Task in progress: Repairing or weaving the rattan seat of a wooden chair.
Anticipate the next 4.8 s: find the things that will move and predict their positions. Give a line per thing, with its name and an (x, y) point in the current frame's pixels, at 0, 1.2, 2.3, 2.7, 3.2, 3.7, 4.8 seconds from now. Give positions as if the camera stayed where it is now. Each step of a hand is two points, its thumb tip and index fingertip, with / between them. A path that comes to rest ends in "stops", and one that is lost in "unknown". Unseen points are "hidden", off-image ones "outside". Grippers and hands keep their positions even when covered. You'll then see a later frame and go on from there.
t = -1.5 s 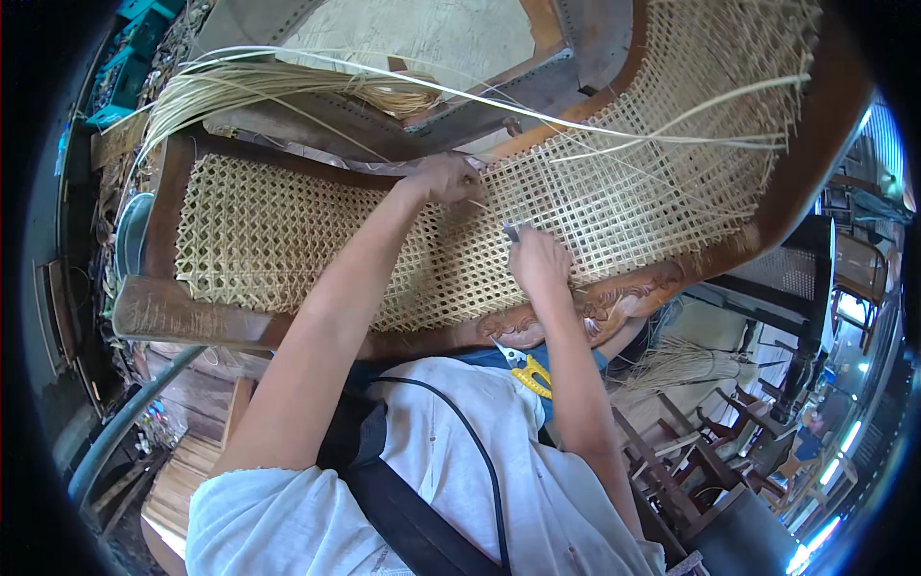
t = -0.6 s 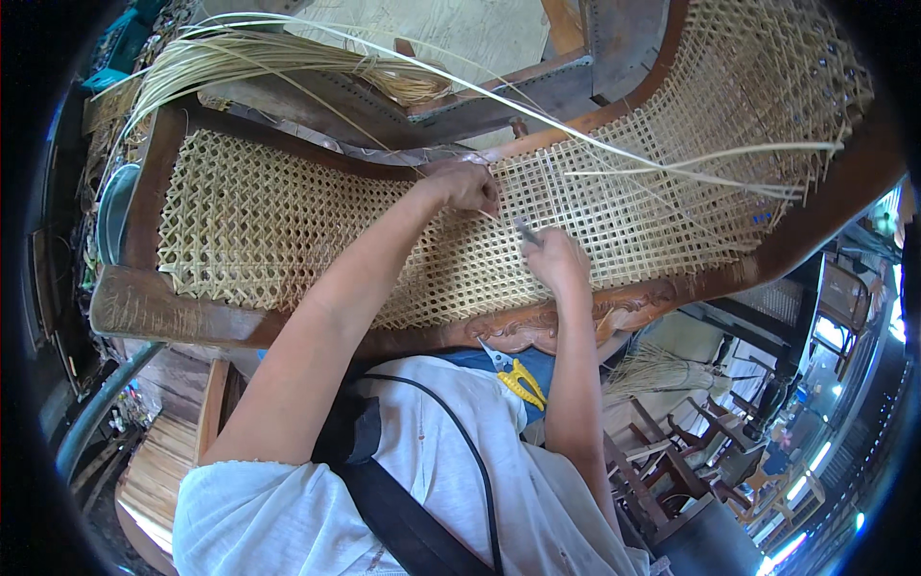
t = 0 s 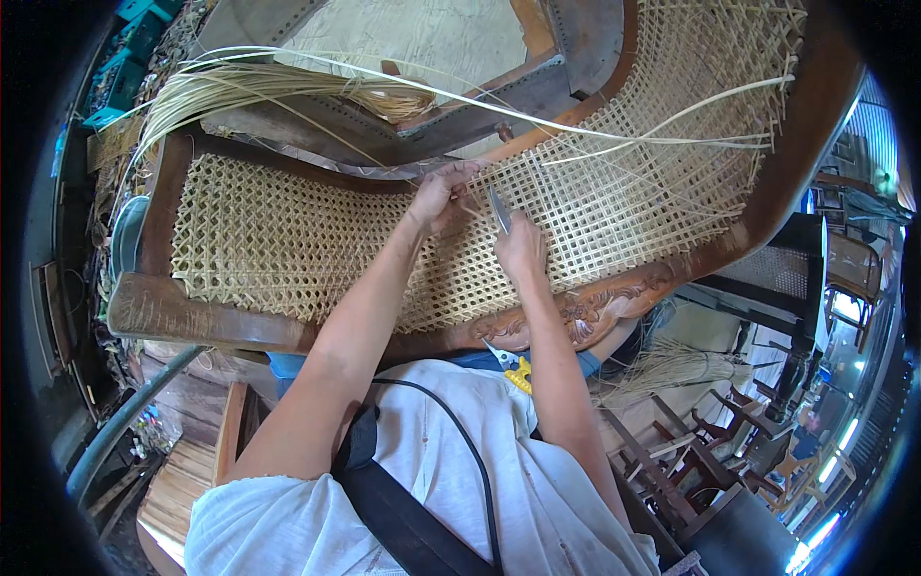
small metal weaving blade: (499, 212) (512, 240) (521, 226) (565, 236) (526, 221) (638, 262) (522, 243)
long rattan strand: (472, 212) (501, 230) (503, 227) (522, 244) (498, 225) (552, 257) (504, 225)
left hand: (471, 172)/(478, 170) (498, 220)/(495, 217) (491, 228)/(498, 222) (490, 234)/(491, 219) (484, 226)/(485, 219) (497, 234)/(501, 227) (500, 217)/(504, 211)
right hand: (510, 236)/(513, 224) (523, 248)/(525, 249) (516, 244)/(534, 242) (559, 257)/(563, 246) (524, 236)/(531, 234) (619, 279)/(622, 280) (530, 249)/(530, 248)

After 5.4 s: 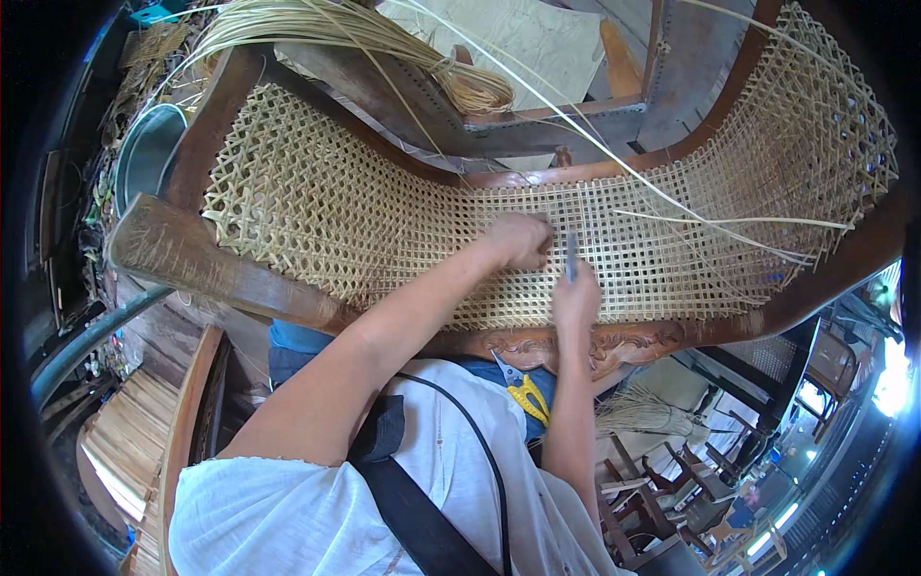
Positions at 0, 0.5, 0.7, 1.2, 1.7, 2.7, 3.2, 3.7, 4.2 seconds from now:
small metal weaving blade: (571, 256) (582, 268) (560, 282) (558, 274) (559, 274) (593, 295) (644, 307) (621, 295) (566, 282)
long rattan strand: (551, 252) (568, 259) (552, 266) (550, 263) (553, 269) (557, 274) (583, 288) (576, 258) (560, 265)
left hand: (540, 259)/(538, 249) (558, 256)/(556, 254) (551, 250)/(549, 247) (552, 252)/(550, 249) (552, 259)/(552, 256) (535, 252)/(538, 242) (538, 256)/(546, 246) (578, 243)/(575, 242) (557, 258)/(552, 250)
right hand: (566, 274)/(572, 269) (585, 283)/(592, 278) (566, 290)/(571, 289) (563, 281)/(564, 280) (564, 282)/(565, 284) (581, 289)/(579, 290) (628, 314)/(635, 312) (618, 299)/(624, 292) (572, 292)/(572, 298)

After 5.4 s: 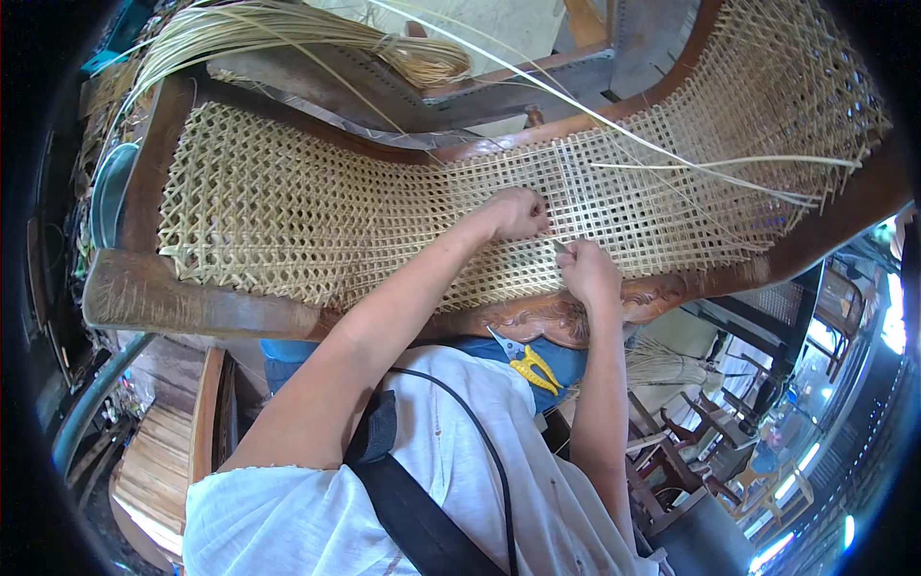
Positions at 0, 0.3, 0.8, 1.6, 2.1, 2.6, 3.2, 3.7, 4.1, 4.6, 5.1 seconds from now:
small metal weaving blade: (561, 248) (565, 231) (555, 203) (671, 287) (759, 340) (744, 347) (782, 389) hidden hidden hidden hidden
yellow-handled snips: (527, 361) (527, 361) (527, 361) (527, 361) (527, 361) (527, 361) (527, 361) (525, 352) (503, 346) (600, 314) (603, 334)
long rattan strand: (550, 238) (529, 203) (462, 187) (598, 274) (659, 309) (657, 318) (679, 333) (681, 316) (681, 325) (694, 344) (661, 318)
left hand: (545, 226)/(538, 222) (539, 166)/(544, 171) (404, 130)/(396, 136) (415, 134)/(415, 137) (437, 162)/(432, 172) (568, 256)/(573, 248) (612, 286)/(614, 280) (634, 290)/(637, 285) (658, 318)/(662, 309) (663, 322)/(668, 316) (677, 370)/(676, 357)
right hand: (565, 254)/(571, 251) (557, 251)/(565, 240) (540, 216)/(539, 216) (650, 299)/(648, 309) (732, 344)/(727, 345) (721, 351)/(717, 354) (760, 387)/(757, 391) (543, 391)/(547, 365) (525, 368)/(529, 346) (595, 345)/(607, 323) (601, 350)/(608, 342)

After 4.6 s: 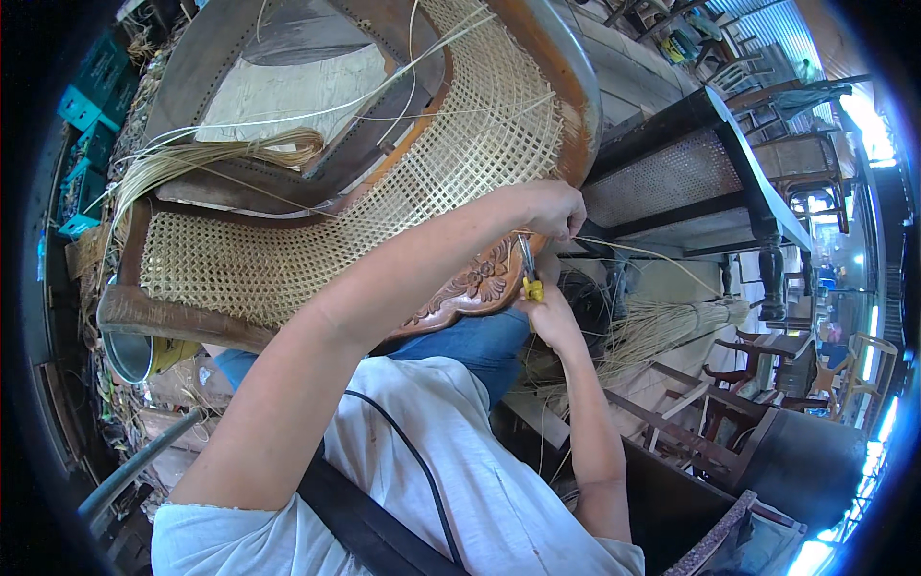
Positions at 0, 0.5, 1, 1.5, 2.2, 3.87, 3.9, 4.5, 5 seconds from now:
small metal weaving blade: hidden hidden hidden (335, 290) (339, 197) hidden hidden (274, 323) (276, 322)
yellow-handled snips: (531, 281) (534, 296) (458, 378) (468, 388) stops
long rattan strand: (612, 243) (557, 238) (504, 234) stops
short rattan strand: hidden (631, 260) (264, 341) (288, 314) (290, 297) (270, 331) stops
left hand: (562, 241)/(566, 234) (586, 268)/(584, 259) (258, 369)/(257, 360) (264, 370)/(273, 361) (255, 376)/(254, 367) (255, 328)/(248, 333) (257, 327)/(250, 333) (255, 328)/(251, 334) (262, 327)/(258, 330)
right hand: (520, 303)/(529, 280) (513, 299)/(530, 294) (459, 391)/(475, 366) (327, 306)/(330, 321) (326, 219)/(329, 221) (279, 316)/(284, 315) (278, 317)/(283, 316) (277, 317)/(283, 314) (279, 313)/(287, 308)

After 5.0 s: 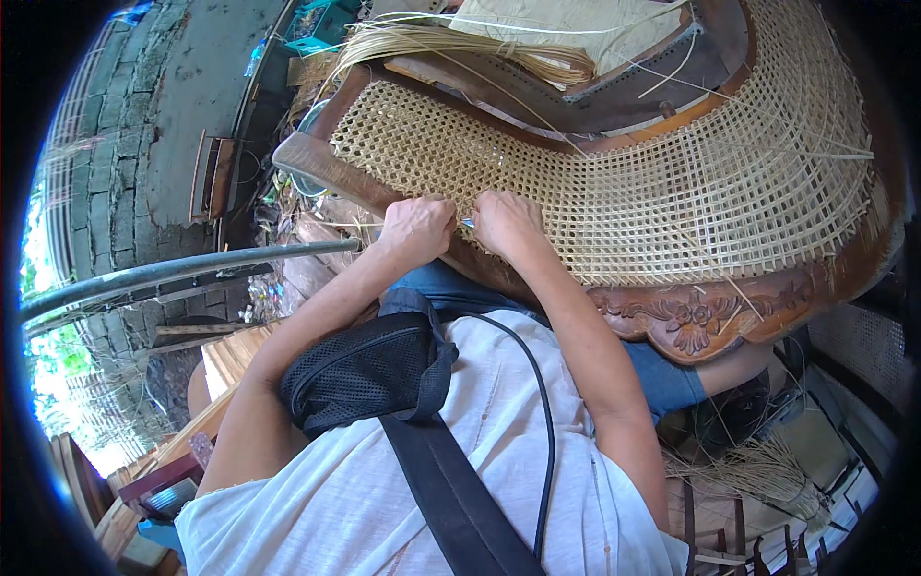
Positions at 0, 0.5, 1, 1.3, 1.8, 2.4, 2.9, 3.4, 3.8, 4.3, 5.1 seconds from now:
small metal weaving blade: (468, 223) (473, 222) (479, 221) (469, 216) (474, 217) (474, 218) (474, 218) (474, 217) (483, 214) (494, 209) (483, 211)
short rattan strand: (458, 225) (529, 197) (467, 214) (463, 211) (466, 217) (467, 219) (467, 218) (472, 217) (507, 203) (484, 208) (479, 211)
left hand: (450, 221)/(444, 221) (506, 202)/(500, 204) (457, 206)/(449, 202) (456, 204)/(444, 202) (455, 206)/(442, 206) (455, 213)/(445, 212) (454, 214)/(447, 213) (459, 217)/(453, 214) (463, 213)/(455, 207) (472, 204)/(467, 200) (467, 200)/(454, 202)
right hand: (476, 217)/(487, 216) (548, 199)/(572, 205) (496, 220)/(498, 222) (490, 211)/(485, 212) (494, 209)/(489, 207) (497, 202)/(495, 204) (495, 210)/(493, 206) (488, 212)/(494, 209) (541, 195)/(560, 203) (500, 212)/(507, 213) (505, 204)/(501, 202)

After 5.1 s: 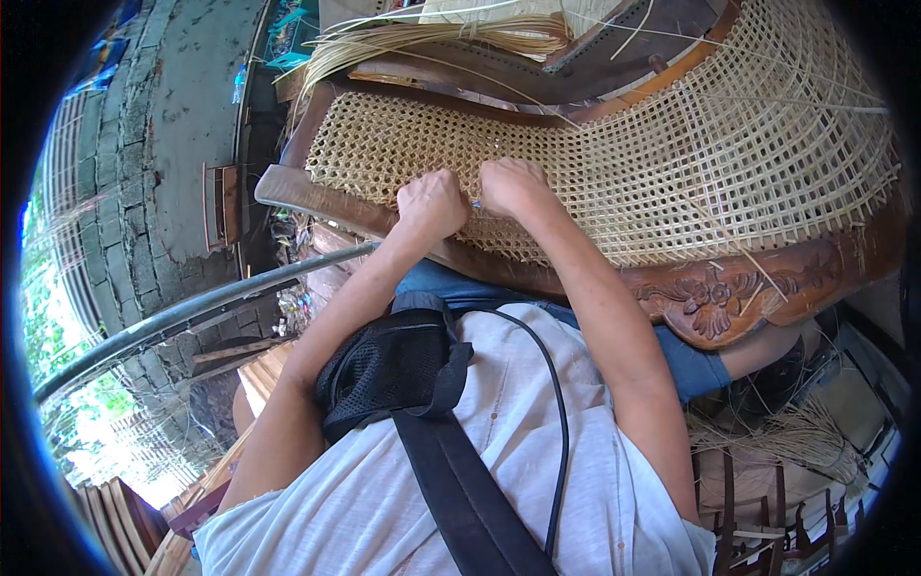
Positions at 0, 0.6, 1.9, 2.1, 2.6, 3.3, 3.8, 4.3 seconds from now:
small metal weaving blade: (476, 203) hidden hidden hidden hidden hidden hidden (575, 86)
short rattan strand: (472, 204) (472, 205) (474, 192) (482, 192) (481, 202) (463, 219) (500, 187) (510, 172)
left hand: (457, 196)/(445, 199) (463, 204)/(456, 199) (464, 191)/(449, 191) (472, 194)/(463, 192) (433, 239)/(418, 236) (405, 265)/(400, 271) (448, 237)/(433, 246) (440, 240)/(430, 245)
right hand: (497, 193)/(494, 190) (495, 194)/(494, 194) (500, 183)/(493, 183) (505, 187)/(505, 183) (526, 167)/(545, 168) (542, 170)/(532, 166) (562, 138)/(553, 132) (568, 95)/(578, 95)

